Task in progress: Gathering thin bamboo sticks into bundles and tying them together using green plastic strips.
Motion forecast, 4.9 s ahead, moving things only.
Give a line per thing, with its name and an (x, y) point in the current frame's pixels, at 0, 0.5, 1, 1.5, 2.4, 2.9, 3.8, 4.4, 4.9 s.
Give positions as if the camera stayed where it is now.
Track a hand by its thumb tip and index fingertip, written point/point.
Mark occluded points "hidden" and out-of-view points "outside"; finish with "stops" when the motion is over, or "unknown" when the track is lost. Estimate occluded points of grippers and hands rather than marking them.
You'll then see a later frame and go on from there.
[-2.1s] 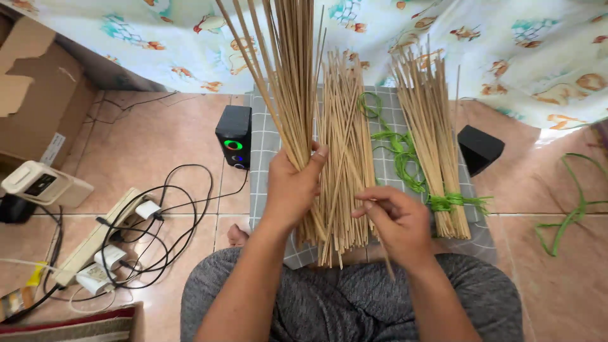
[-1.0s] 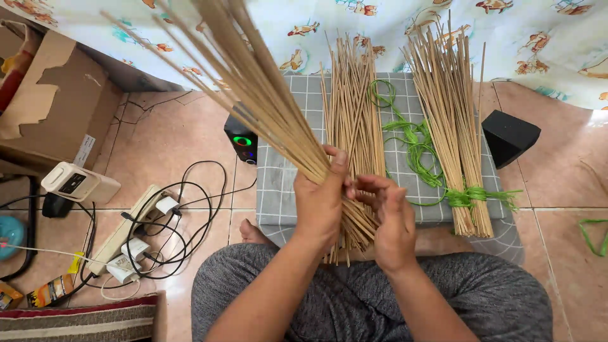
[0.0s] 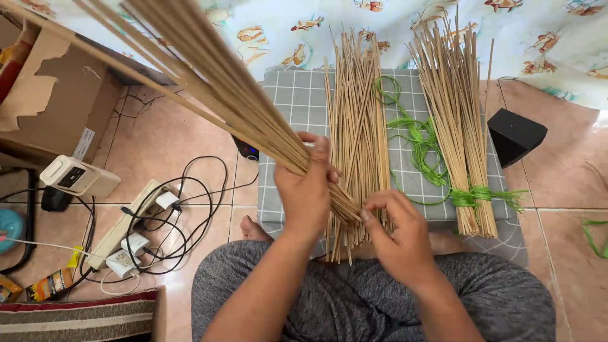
bundle of thin bamboo sticks: (249, 112) (271, 115) (303, 105) (283, 96) (321, 80) (317, 106) (321, 81) (440, 112) (294, 107)
green plastic strip: (424, 154) (424, 154) (424, 154) (424, 154) (424, 154) (424, 154) (424, 160) (405, 189) (380, 167)
left hand: (324, 143)/(315, 142) (344, 156)/(336, 151) (375, 177)/(364, 173) (358, 149)/(357, 137) (337, 118)/(331, 136) (380, 153)/(381, 154) (329, 121)/(328, 142) (381, 202)/(391, 184) (328, 134)/(330, 140)
right hand: (366, 217)/(366, 212) (359, 206)/(349, 193) (344, 230)/(345, 208) (327, 222)/(339, 181) (405, 200)/(411, 180) (349, 213)/(378, 155) (429, 186)/(429, 180) (410, 207)/(406, 199) (432, 208)/(425, 188)

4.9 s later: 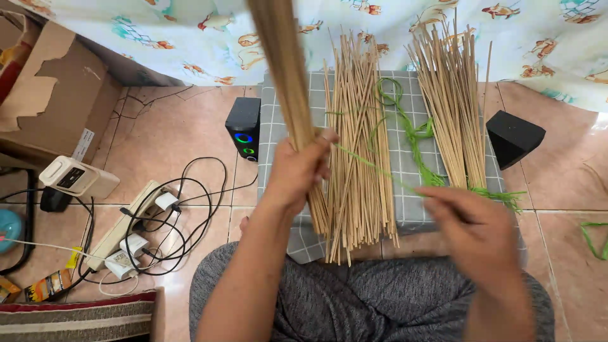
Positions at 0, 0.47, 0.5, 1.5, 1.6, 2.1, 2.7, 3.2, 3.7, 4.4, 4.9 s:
bundle of thin bamboo sticks: (296, 109) (250, 105) (250, 105) (248, 96) (255, 105) (267, 100) (217, 166) (234, 211) (376, 183) (298, 218) (161, 185)
green plastic strip: (380, 169) (435, 159) (444, 158) (396, 134) (381, 138) (363, 144) (363, 144) (385, 137) (358, 142) (354, 117) (346, 175)
left hand: (329, 136)/(331, 142) (294, 118)/(302, 120) (295, 118)/(303, 120) (313, 126)/(320, 137) (333, 146)/(335, 153) (366, 147)/(289, 140) (355, 221)/(357, 208) (349, 221)/(352, 201) (382, 207)/(358, 203) (368, 206)/(412, 193) (315, 168)/(311, 165)
right hand: (431, 209)/(424, 189) (604, 234)/(604, 233) (604, 234)/(604, 233) (411, 202)/(407, 174) (356, 233)/(361, 175) (360, 208)/(383, 209) (368, 231)/(376, 210) (429, 171)/(426, 147) (377, 208)/(358, 207) (373, 219)/(353, 209) (391, 236)/(381, 222)

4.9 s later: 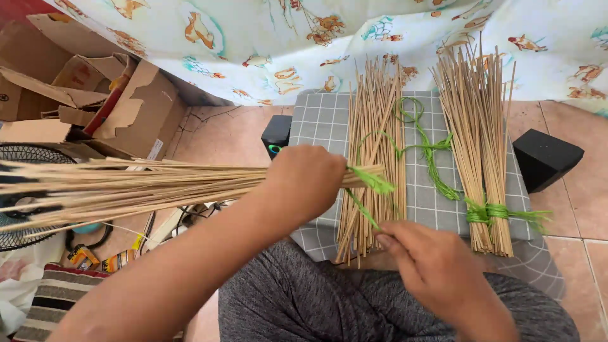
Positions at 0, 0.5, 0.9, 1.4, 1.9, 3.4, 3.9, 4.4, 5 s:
bundle of thin bamboo sticks: (199, 185) (236, 215) (205, 199) (207, 201) (221, 213) (215, 194) (214, 207) (231, 223) (405, 237)
green plastic strip: (361, 188) (390, 241) (362, 231) (361, 212) (368, 222) (375, 237) (365, 223) (363, 192) (384, 237)
left hand: (324, 179)/(321, 176) (369, 246)/(347, 238) (332, 219)/(325, 225) (346, 202)/(329, 205) (347, 225)/(340, 213) (334, 230)/(335, 226) (337, 218)/(336, 221) (342, 193)/(333, 193) (411, 257)/(373, 229)
right hand: (388, 244)/(380, 230) (397, 234)/(378, 222) (385, 251)/(380, 244) (367, 257)/(374, 261) (364, 238)/(356, 237) (412, 249)/(393, 233) (406, 256)/(402, 254) (374, 241)/(390, 256) (414, 245)/(395, 223)

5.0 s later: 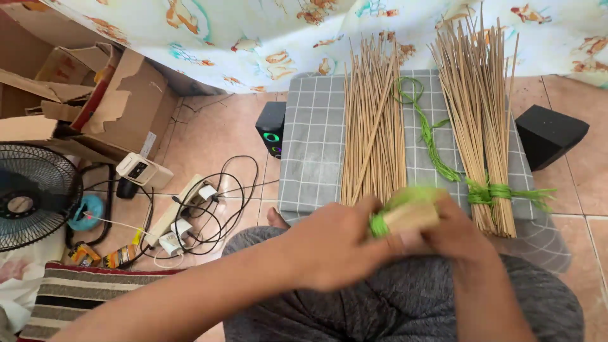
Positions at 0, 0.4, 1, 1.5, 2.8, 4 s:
bundle of thin bamboo sticks: (404, 220) (344, 260) (340, 254) (333, 264) (344, 252) (343, 258)
green plastic strip: (382, 222) (395, 196) (386, 178) (395, 153) (402, 183) (415, 165)
left hand: (410, 240)/(370, 214) (390, 170)/(401, 200) (374, 156)/(368, 171) (373, 161)/(373, 166) (377, 167)/(380, 170) (387, 169)/(384, 171)
right hand: (412, 230)/(394, 208) (404, 203)/(405, 205) (417, 173)/(412, 196) (402, 182)/(401, 170) (395, 170)/(389, 174) (403, 165)/(401, 166)

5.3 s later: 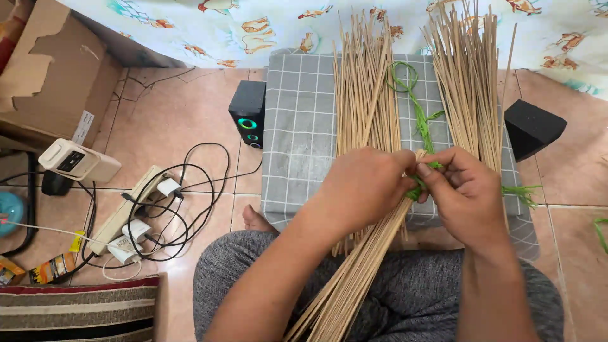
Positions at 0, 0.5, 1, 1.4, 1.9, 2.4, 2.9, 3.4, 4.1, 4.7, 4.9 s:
bundle of thin bamboo sticks: (363, 266) (356, 265) (353, 266) (349, 262) (348, 255) (356, 256) (354, 251) (353, 249) (430, 263) (521, 115) (489, 84)
green plastic strip: (416, 185) (411, 174) (415, 169) (409, 170) (408, 177) (406, 185) (400, 180) (392, 179) (590, 180) (511, 258) (505, 237)
left hand: (407, 180)/(397, 172) (411, 175)/(401, 166) (401, 163)/(403, 168) (396, 156)/(404, 161) (398, 162)/(411, 156) (396, 182)/(404, 185) (399, 173)/(401, 172) (378, 153)/(371, 156) (344, 140)/(345, 123) (363, 163)/(353, 147) (349, 159)/(339, 144)
right hand: (423, 172)/(423, 168) (419, 169)/(419, 165) (424, 154)/(424, 155) (417, 153)/(416, 151) (418, 160)/(421, 132) (418, 173)/(421, 171) (413, 173)/(416, 174) (414, 183)/(409, 200) (565, 229)/(560, 198) (515, 224)/(555, 175) (484, 177)/(513, 141)

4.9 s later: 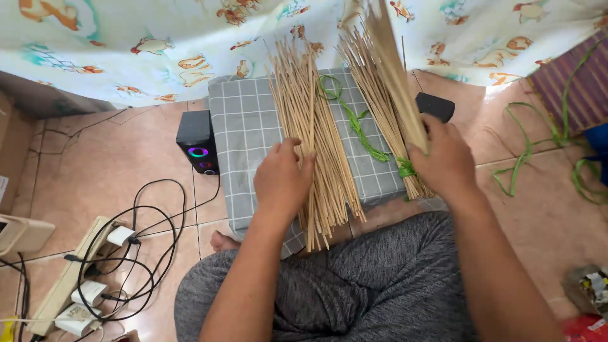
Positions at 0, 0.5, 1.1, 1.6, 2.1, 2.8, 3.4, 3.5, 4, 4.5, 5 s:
bundle of thin bamboo sticks: (397, 81) (392, 104) stops
green plastic strip: (438, 190) (420, 157) stops
bunch of thin bamboo sticks: (315, 147) (315, 147) (317, 137) (321, 135) (318, 138) (319, 139) (320, 139) (321, 137) (319, 142) (320, 160) (323, 166)
left hand: (310, 155)/(298, 146) (311, 157)/(299, 149) (317, 163)/(307, 156) (329, 155)/(314, 149) (305, 147)/(294, 143) (311, 154)/(299, 149) (312, 150)/(299, 149) (315, 151)/(301, 147) (314, 152)/(310, 147) (321, 172)/(314, 171) (324, 182)/(317, 181)
right hand: (412, 149)/(424, 119) (384, 161)/(396, 143) (348, 183)/(350, 170) (347, 179)/(359, 168) (316, 168)/(337, 144) (333, 156)/(333, 161) (341, 145)/(355, 135) (329, 150)/(346, 129) (317, 182)/(328, 144) (323, 211)/(328, 174) (333, 222)/(335, 180)

